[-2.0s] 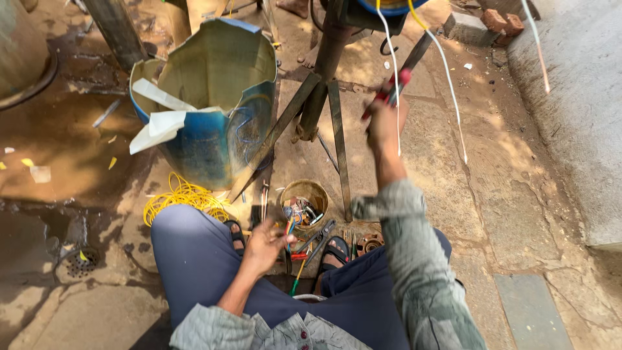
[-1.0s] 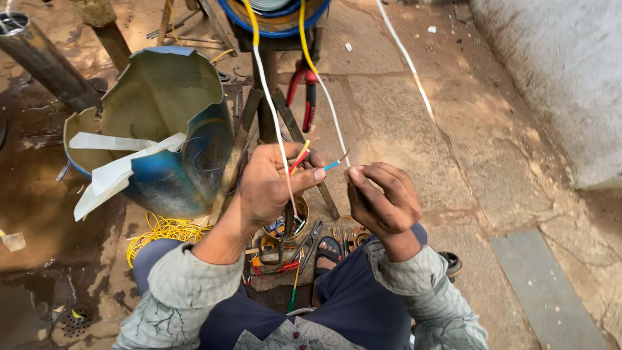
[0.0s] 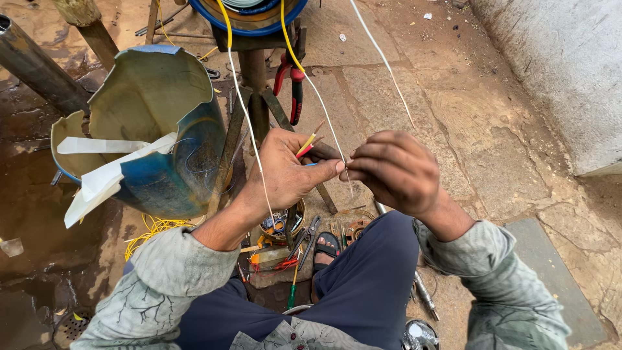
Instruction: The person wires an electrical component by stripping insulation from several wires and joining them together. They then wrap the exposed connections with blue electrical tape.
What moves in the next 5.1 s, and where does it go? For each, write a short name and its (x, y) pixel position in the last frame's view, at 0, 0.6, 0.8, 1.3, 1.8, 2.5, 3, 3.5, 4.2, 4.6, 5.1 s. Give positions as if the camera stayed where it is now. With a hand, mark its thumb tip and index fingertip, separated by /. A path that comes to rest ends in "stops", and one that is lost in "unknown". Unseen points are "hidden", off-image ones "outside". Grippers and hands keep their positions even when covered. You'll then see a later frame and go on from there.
black three-core cable with red, yellow and blue ends: (297, 157) (298, 154) (298, 154) (298, 157) (298, 157) (291, 165) (271, 189) (253, 179) (249, 176) (263, 178) (257, 180)
white lead wire with yellow sleeve: (317, 94) (319, 89) (319, 88) (318, 91) (320, 90) (311, 85) (291, 70) (295, 71) (299, 71) (300, 65) (294, 61)
left hand: (340, 167)/(343, 164) (340, 164)/(341, 160) (339, 161)/(339, 160) (336, 167)/(336, 162) (335, 166)/(335, 158) (328, 169)/(323, 164) (296, 183)/(285, 168) (278, 159)/(274, 154) (273, 159)/(268, 149) (267, 168)/(271, 151) (262, 171)/(265, 148)
right hand: (342, 174)/(349, 159) (356, 167)/(355, 150) (348, 167)/(348, 173) (348, 163)/(348, 176) (350, 170)/(354, 167) (343, 162)/(343, 169) (305, 125)/(290, 126) (300, 152)/(280, 144) (303, 144)/(290, 138) (295, 147)/(297, 142) (297, 139)/(281, 135)

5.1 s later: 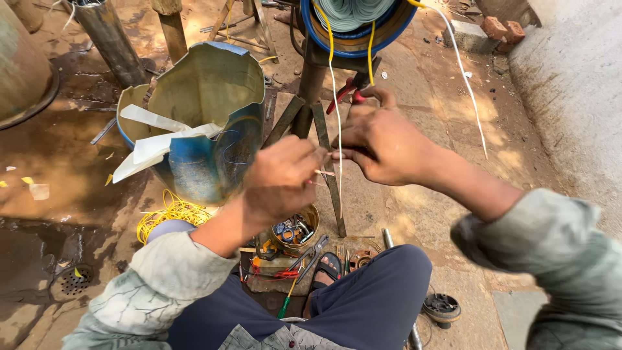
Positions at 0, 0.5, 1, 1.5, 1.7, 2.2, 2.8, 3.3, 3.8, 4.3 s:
red and black pliers: (354, 91) (354, 91) (354, 91) (354, 91) (379, 79) (350, 189) (361, 201) (380, 207) (367, 195) (348, 187)
white lead wire with yellow sleeve: (372, 83) (375, 91) (375, 86) (367, 95) (361, 94) (365, 100) (360, 103) (357, 106) (352, 103) (349, 99)
left hand: (316, 172)/(324, 152) (316, 174)/(325, 151) (310, 163)/(321, 147) (333, 168)/(332, 162) (327, 175)/(325, 173) (334, 169)/(324, 180) (330, 170)/(309, 178) (328, 179)/(328, 167) (322, 168)/(325, 170) (311, 166)/(318, 179)
right hand: (349, 152)/(336, 145) (345, 151)/(345, 142) (351, 149)/(330, 132) (351, 124)/(359, 116) (360, 110)/(364, 105) (330, 217)/(328, 186) (358, 226)/(338, 210) (397, 255)/(373, 220) (379, 230)/(346, 194) (357, 207)/(324, 192)

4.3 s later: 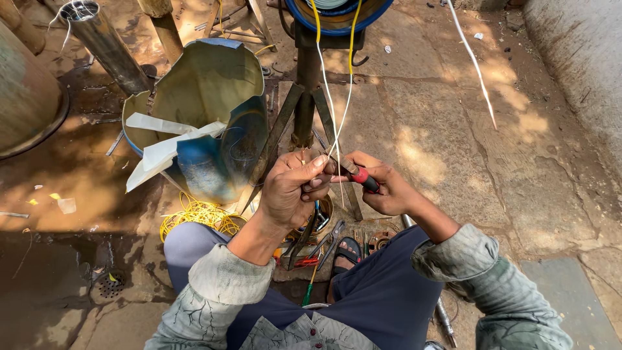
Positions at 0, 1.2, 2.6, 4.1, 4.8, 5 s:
red and black pliers: (359, 175) (376, 185) (354, 74) stops
black three-core cable with red, yellow and blue ends: (313, 182) (303, 183) (347, 229) (370, 126) (373, 116) (369, 114)
white lead wire with yellow sleeve: (351, 85) (347, 93) (376, 89) (406, 79) stops
white lead wire with yellow sleeve: (471, 53) (471, 53) (471, 53) (408, 40) (399, 30) (404, 26)
left hand: (319, 158)/(328, 170) (328, 167)/(318, 177) (354, 234)/(351, 230) (407, 126)/(413, 114) (410, 108)/(414, 107) (407, 112)/(410, 110)
right hand: (372, 193)/(336, 181) (422, 217)/(373, 195) (384, 172)/(366, 156) (424, 139)/(443, 108) (405, 132)/(418, 114) (423, 123)/(434, 106)

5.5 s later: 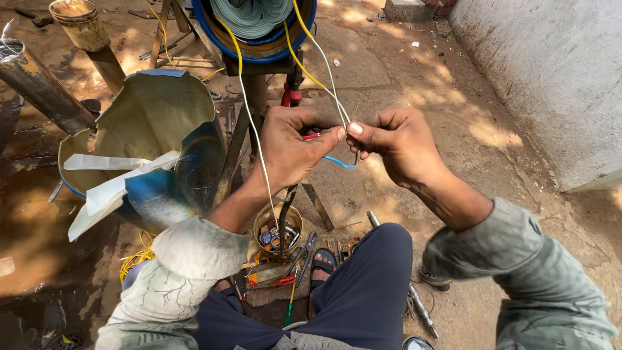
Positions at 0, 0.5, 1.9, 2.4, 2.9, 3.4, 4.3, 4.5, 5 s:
black three-core cable with red, yellow and blue ends: (306, 137) (305, 141) (299, 144) (297, 144) (292, 173) (268, 161) (253, 157) (251, 155) (281, 161)
white lead wire with yellow sleeve: (323, 53) (329, 58) (319, 58) (319, 56) (295, 49) (296, 47) (297, 41) (295, 49) (310, 27)
left hand: (340, 133)/(341, 126) (340, 136)/(342, 129) (331, 142)/(331, 135) (330, 140)/(331, 131) (310, 150)/(307, 143) (283, 143)/(282, 136) (265, 150)/(262, 130) (272, 134)/(271, 130) (283, 150)/(282, 138)
right hand: (352, 142)/(360, 131) (354, 139)/(366, 132) (346, 146)/(350, 140) (352, 137)/(350, 133) (318, 110)/(286, 106) (310, 125)/(282, 123) (287, 126)/(294, 115) (291, 127)/(268, 121) (315, 124)/(318, 118)

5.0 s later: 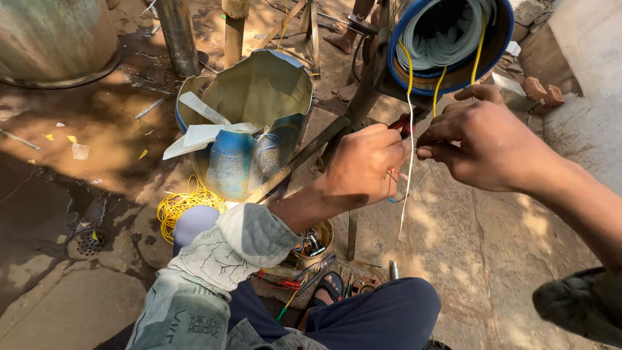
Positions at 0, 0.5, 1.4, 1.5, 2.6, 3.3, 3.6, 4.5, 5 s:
red and black pliers: (405, 122) (405, 122) (405, 122) (405, 122) (519, 175) (457, 202) (461, 200) (478, 196) (480, 212)
black three-core cable with red, yellow and blue ends: (390, 175) (379, 174) (380, 159) (381, 162) (383, 175) (394, 178) (397, 185) (397, 211) (399, 178)
white lead wire with yellow sleeve: (474, 77) (466, 86) (477, 91) (476, 86) (461, 91) (475, 87) (474, 87) (476, 82) (475, 91)
left hand: (397, 166)/(401, 156) (394, 158)/(405, 144) (411, 159)/(402, 166) (410, 161)/(407, 158) (412, 169)/(419, 171) (416, 162)/(418, 156) (414, 168)/(419, 150) (422, 148)/(430, 163) (430, 161)/(432, 162)
right hand: (428, 156)/(431, 153) (425, 150)/(418, 139) (434, 154)/(420, 146) (436, 153)/(416, 143) (481, 201)/(506, 184) (480, 253)/(444, 203) (483, 245)/(458, 203) (492, 240)/(459, 200) (502, 269)/(466, 226)

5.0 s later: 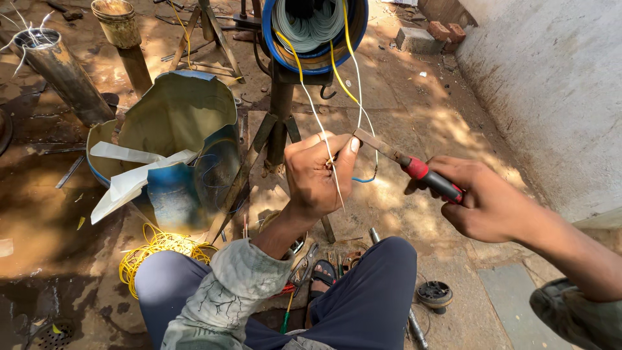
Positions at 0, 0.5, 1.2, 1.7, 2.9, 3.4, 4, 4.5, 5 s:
red and black pliers: (415, 168) (398, 173) (394, 174) (346, 82) (327, 100) stops
black three-core cable with red, yellow and blue ends: (330, 166) (316, 182) (314, 185) (311, 192) (308, 182) (308, 193) (333, 171) stops
white lead wire with yellow sleeve: (361, 107) (361, 107) (361, 107) (361, 107) (363, 105) (382, 92) stops
white lead wire with yellow sleeve: (357, 68) (338, 83) (338, 79) (339, 83) (343, 80) (368, 71) stops
white lead wire with yellow sleeve: (318, 119) (318, 119) (318, 119) (318, 119) (318, 119) (318, 101) (338, 108) stops
left hand: (352, 140)/(355, 140) (337, 159)/(338, 151) (332, 162)/(337, 154) (308, 190)/(310, 177) (327, 150)/(334, 136) (299, 196)/(305, 178) (355, 173)/(362, 168) (357, 171)/(361, 170) (359, 168)/(360, 169)
right hand: (451, 211)/(410, 183) (440, 207)/(402, 194) (432, 206)/(393, 180) (330, 109)/(331, 96) (367, 140)/(358, 137) (327, 198)/(326, 179) (386, 195)/(381, 186) (384, 174)/(383, 161) (369, 172)/(377, 167)

